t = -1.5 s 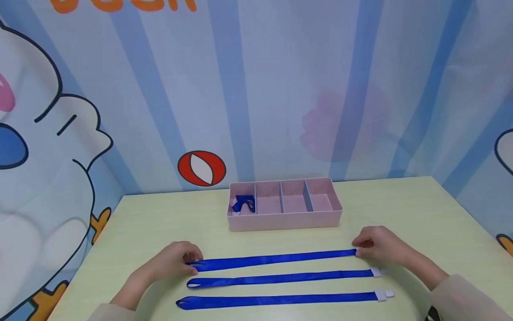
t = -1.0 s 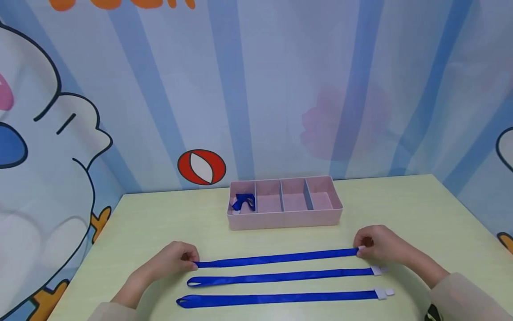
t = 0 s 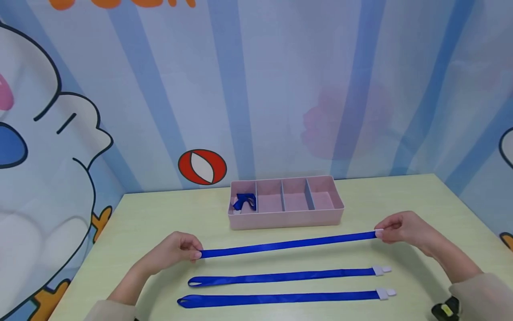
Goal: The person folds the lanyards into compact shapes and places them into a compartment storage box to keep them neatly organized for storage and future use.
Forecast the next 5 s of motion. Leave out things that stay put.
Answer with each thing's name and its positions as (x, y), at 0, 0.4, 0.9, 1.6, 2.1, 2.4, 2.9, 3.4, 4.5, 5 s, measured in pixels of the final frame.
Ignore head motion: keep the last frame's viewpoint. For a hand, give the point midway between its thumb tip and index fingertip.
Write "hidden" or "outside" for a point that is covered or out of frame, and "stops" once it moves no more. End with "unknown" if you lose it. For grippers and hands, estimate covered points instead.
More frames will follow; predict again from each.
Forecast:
blue lanyard with white clip: (289, 244) (291, 235) (295, 230) (297, 240) (298, 243) (298, 246) (298, 247) (297, 241) stops
left hand: (207, 246) (208, 235) (209, 230) (219, 221) (237, 211) (250, 208) (270, 204) (284, 209) (289, 213) (291, 209)
right hand: (364, 226) (370, 220) (377, 212) (375, 201) (356, 195) (340, 194) (319, 196) (299, 204) (289, 202) (290, 206)

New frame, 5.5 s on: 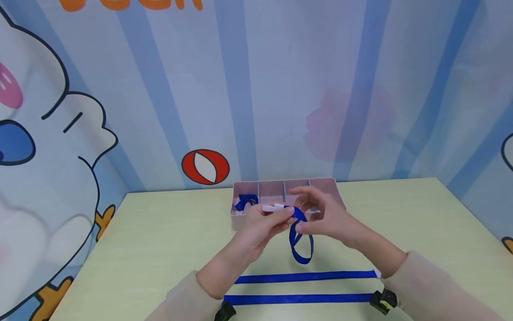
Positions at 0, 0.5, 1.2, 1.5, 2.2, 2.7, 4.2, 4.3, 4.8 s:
blue lanyard with white clip: (297, 233) (297, 210) (307, 219) (304, 215) (301, 205) (301, 205) (304, 210) (304, 210) (305, 217)
left hand: (287, 204) (272, 191) (267, 207) (265, 207) (259, 202) (260, 202) (265, 204) (266, 204) (272, 204)
right hand: (288, 203) (304, 224) (350, 228) (345, 212) (342, 198) (339, 197) (339, 198) (339, 198) (334, 199)

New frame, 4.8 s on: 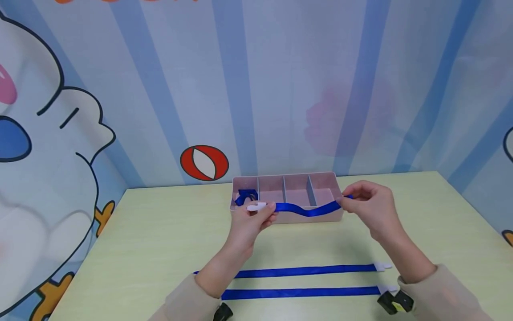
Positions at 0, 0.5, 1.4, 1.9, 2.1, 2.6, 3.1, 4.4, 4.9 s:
left hand: (272, 200) (279, 204) (294, 208) (294, 208) (296, 208) (296, 208) (289, 204) (285, 208) (285, 208)
right hand: (333, 195) (323, 198) (305, 204) (302, 204) (301, 205) (302, 207) (308, 210) (318, 209) (317, 204)

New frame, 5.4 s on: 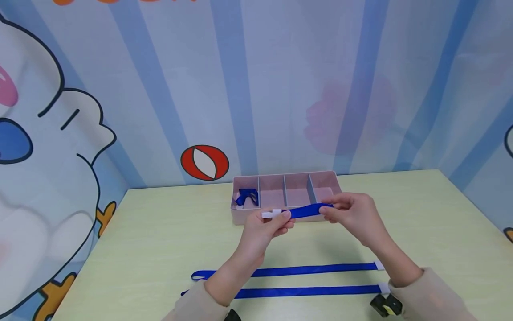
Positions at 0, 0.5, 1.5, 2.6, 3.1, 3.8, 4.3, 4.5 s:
left hand: (287, 209) (286, 209) (292, 210) (300, 210) (304, 210) (297, 208) (297, 213) (297, 216)
right hand: (314, 204) (319, 205) (318, 210) (306, 206) (305, 207) (308, 206) (308, 210) (307, 212)

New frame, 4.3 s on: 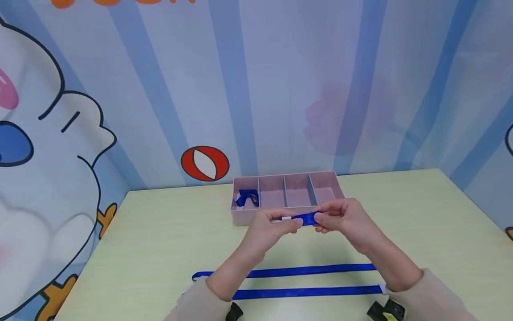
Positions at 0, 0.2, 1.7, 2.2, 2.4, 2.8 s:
blue lanyard with white clip: (305, 218) (305, 221) (297, 216) (284, 206) (280, 200) (275, 190)
left hand: (297, 214) (297, 217) (291, 214) (279, 205) (275, 199) (272, 191)
right hand: (308, 211) (307, 212) (312, 205) (333, 184) (333, 185) (334, 188)

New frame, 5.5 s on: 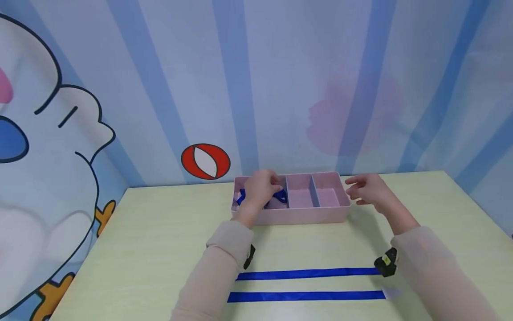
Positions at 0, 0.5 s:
left hand: (279, 182) (265, 180)

